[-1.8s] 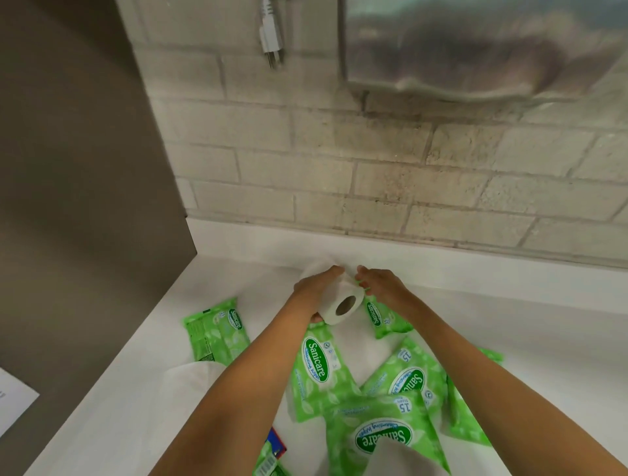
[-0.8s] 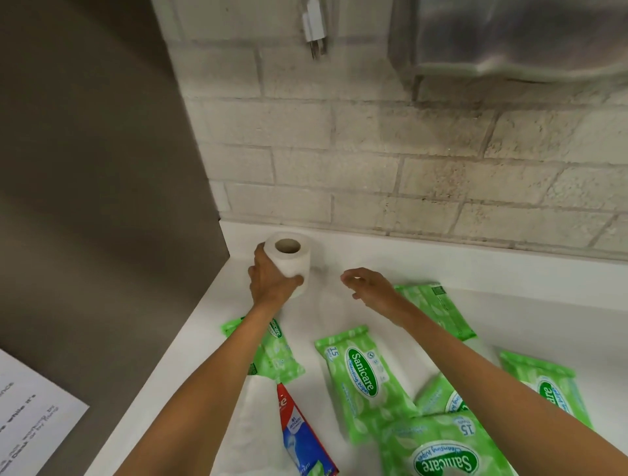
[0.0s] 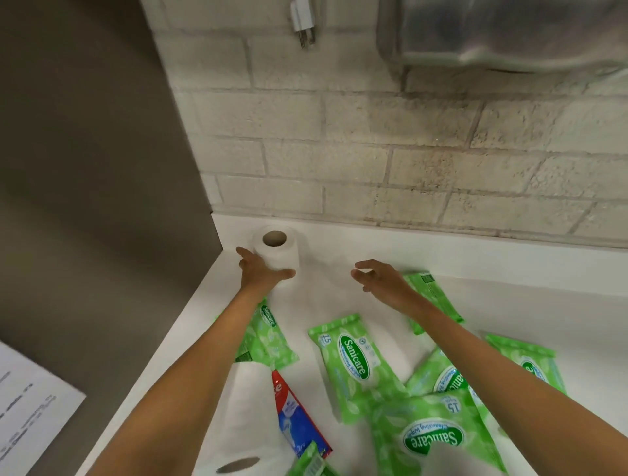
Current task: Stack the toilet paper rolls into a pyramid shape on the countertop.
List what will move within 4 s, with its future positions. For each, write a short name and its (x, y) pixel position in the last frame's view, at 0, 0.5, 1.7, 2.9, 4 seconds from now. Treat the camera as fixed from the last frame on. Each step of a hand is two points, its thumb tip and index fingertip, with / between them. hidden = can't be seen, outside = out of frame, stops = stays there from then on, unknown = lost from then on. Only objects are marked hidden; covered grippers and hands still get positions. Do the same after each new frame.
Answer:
white toilet paper roll: (245, 420) (245, 420) (284, 358) (320, 262) (321, 263)
white toilet paper roll: (457, 463) (457, 463) (457, 463) hidden (439, 460)
left hand: (295, 273)/(239, 249) (255, 314)/(214, 295) (278, 341)/(281, 328) (245, 337)/(241, 315) outside/(391, 417)
right hand: (350, 271)/(352, 267) (313, 322)/(316, 320) (288, 351)/(292, 334) (306, 279)/(343, 249) (433, 389)/(432, 380)

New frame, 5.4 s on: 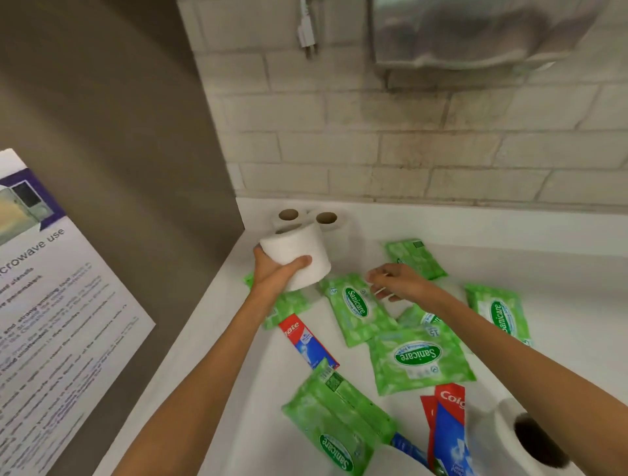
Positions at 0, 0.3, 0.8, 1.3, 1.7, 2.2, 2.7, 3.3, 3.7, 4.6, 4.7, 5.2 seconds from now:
white toilet paper roll: (296, 254) (302, 256) (281, 266) (281, 255) stops
white toilet paper roll: (396, 463) (396, 463) (396, 463) (396, 463) (396, 463) (396, 463) (396, 463) (396, 463) (396, 463) (389, 431) (375, 379) (370, 310)
green wet wipe pack: (356, 307) (356, 307) (356, 307) (356, 307) (356, 307) (356, 307) (361, 302) (442, 326) stops
green wet wipe pack: (279, 301) (279, 301) (251, 307) stops
left hand: (311, 258)/(275, 241) (317, 267)/(282, 244) (296, 273)/(256, 254) (296, 264)/(256, 241) (299, 270)/(257, 245) (314, 297)/(306, 300) (346, 298)/(350, 307) (431, 310)/(429, 326) (447, 397)/(409, 360) (420, 475)/(377, 397) (402, 416)/(356, 350) (359, 308)/(339, 280)
right hand: (367, 277)/(368, 279) (372, 276)/(373, 280) (364, 277)/(364, 279) (362, 273)/(363, 274) (366, 272)/(368, 274) (361, 293)/(376, 295) (370, 299)/(383, 299) (455, 323)/(472, 323) (459, 314)/(463, 320) (426, 322)/(424, 322) (424, 325)/(413, 318) (368, 319)/(363, 292)

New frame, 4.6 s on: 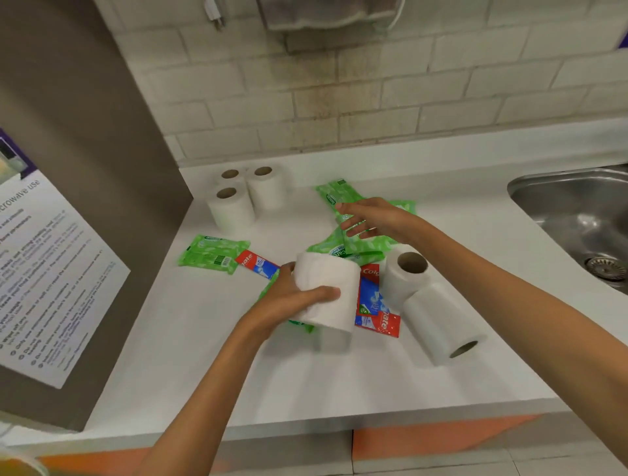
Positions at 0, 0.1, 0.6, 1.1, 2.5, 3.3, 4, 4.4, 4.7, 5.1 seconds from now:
white toilet paper roll: (326, 291) (310, 259) (301, 217) (288, 201) (269, 203) stops
white toilet paper roll: (406, 274) (406, 274) (406, 274) (406, 274) (406, 274) (410, 273) (304, 189) (227, 147) (218, 149) (223, 153)
left hand: (337, 287)/(311, 265) (321, 255)/(292, 238) (289, 209)/(273, 197) (251, 199)/(246, 195) (299, 214)/(294, 209) (419, 288)/(411, 239) (309, 180)/(282, 160) (235, 133)/(199, 126) (229, 137)/(193, 131) (235, 145)/(201, 135)
right hand: (333, 206)/(337, 213) (328, 202)/(328, 210) (297, 217)/(294, 206) (275, 207)/(292, 187) (331, 195)/(339, 190) (447, 251)/(447, 257) (350, 196)/(351, 201) (313, 189)/(313, 192) (305, 184)/(306, 188) (295, 178)/(296, 181)

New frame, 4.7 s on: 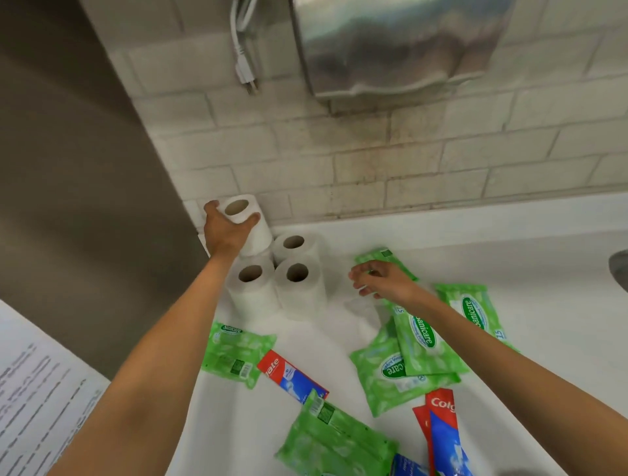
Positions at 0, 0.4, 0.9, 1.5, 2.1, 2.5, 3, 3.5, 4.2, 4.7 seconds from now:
white toilet paper roll: outside outside outside outside (541, 458) (428, 345) (337, 263) (288, 217) (290, 220) (292, 222)
left hand: (259, 212)/(218, 202) (265, 217)/(227, 205) (305, 231)/(287, 218) (453, 384)/(440, 357) (459, 440)/(444, 405) (429, 369)/(401, 335) (349, 271)/(318, 247) (307, 229)/(271, 220) (308, 229)/(271, 222) (309, 248)/(289, 235)
right hand: (352, 275)/(351, 276) (337, 264)/(338, 265) (350, 271)/(352, 271) (478, 405)/(499, 370) (511, 470)/(547, 422) (408, 336)/(417, 333) (317, 257)/(336, 234) (332, 229)/(339, 222) (358, 239)/(361, 236) (359, 239)/(358, 238)

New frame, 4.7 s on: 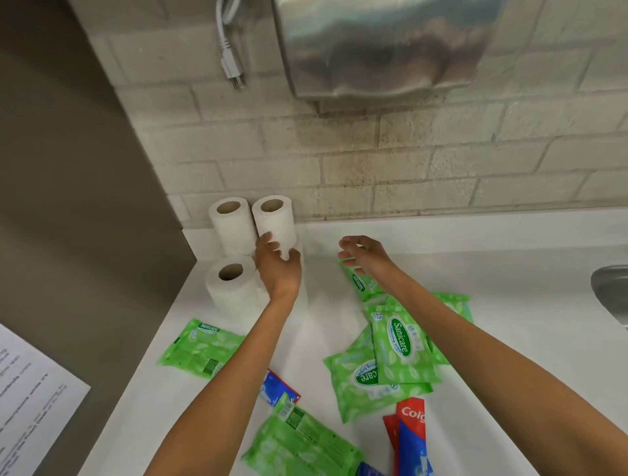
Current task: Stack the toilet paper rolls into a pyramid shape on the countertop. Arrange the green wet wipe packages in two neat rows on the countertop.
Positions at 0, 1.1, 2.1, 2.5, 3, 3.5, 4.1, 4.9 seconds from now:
green wet wipe pack: (363, 281) (363, 281) (363, 272) (362, 269) (381, 258) (366, 274) (360, 272) (367, 273)
left hand: (290, 250)/(271, 235) (352, 303)/(351, 309) (333, 282)/(332, 286) (333, 288)/(330, 289) (365, 256)/(366, 270) (360, 274)/(352, 279) (350, 273)/(333, 269) (375, 272)/(358, 264)
right hand: (340, 243)/(341, 242) (427, 282)/(422, 285) (353, 287)/(376, 262) (353, 280)/(374, 262) (392, 249)/(372, 256) (403, 260)/(395, 262) (421, 263)/(412, 262) (438, 312)/(479, 301)

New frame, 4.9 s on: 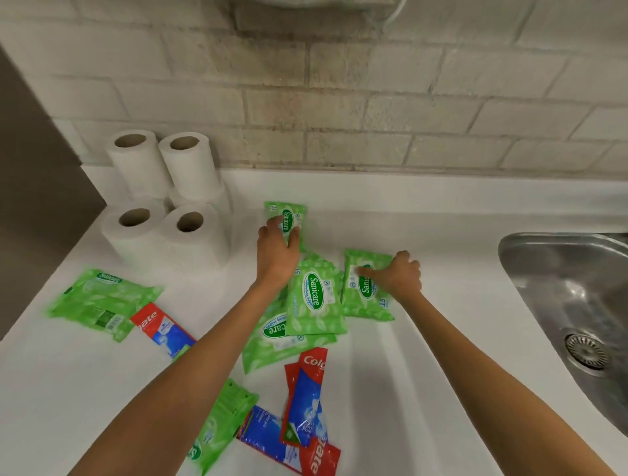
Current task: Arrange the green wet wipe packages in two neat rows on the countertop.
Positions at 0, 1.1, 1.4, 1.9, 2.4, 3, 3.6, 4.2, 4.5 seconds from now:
green wet wipe pack: (367, 285) (379, 250) (349, 237) (289, 221) (285, 220) stops
green wet wipe pack: (315, 297) (315, 297) (315, 297) (315, 297) (315, 297) (315, 297) (314, 298) (341, 244) (336, 234)
left hand: (295, 225)/(280, 216) (316, 248)/(317, 242) (335, 239)/(336, 247) (281, 219)/(279, 227) (277, 216)/(261, 218) (308, 230)/(274, 208) (285, 239)/(268, 227) (286, 281)/(283, 273) (274, 285)/(270, 275)
right hand: (356, 268)/(397, 259) (371, 248)/(383, 253) (342, 231)/(351, 242) (358, 215)/(351, 226) (362, 226)/(358, 234) (351, 246)/(351, 250) (314, 299)/(330, 299) (345, 245)/(351, 248) (342, 233)/(352, 238)

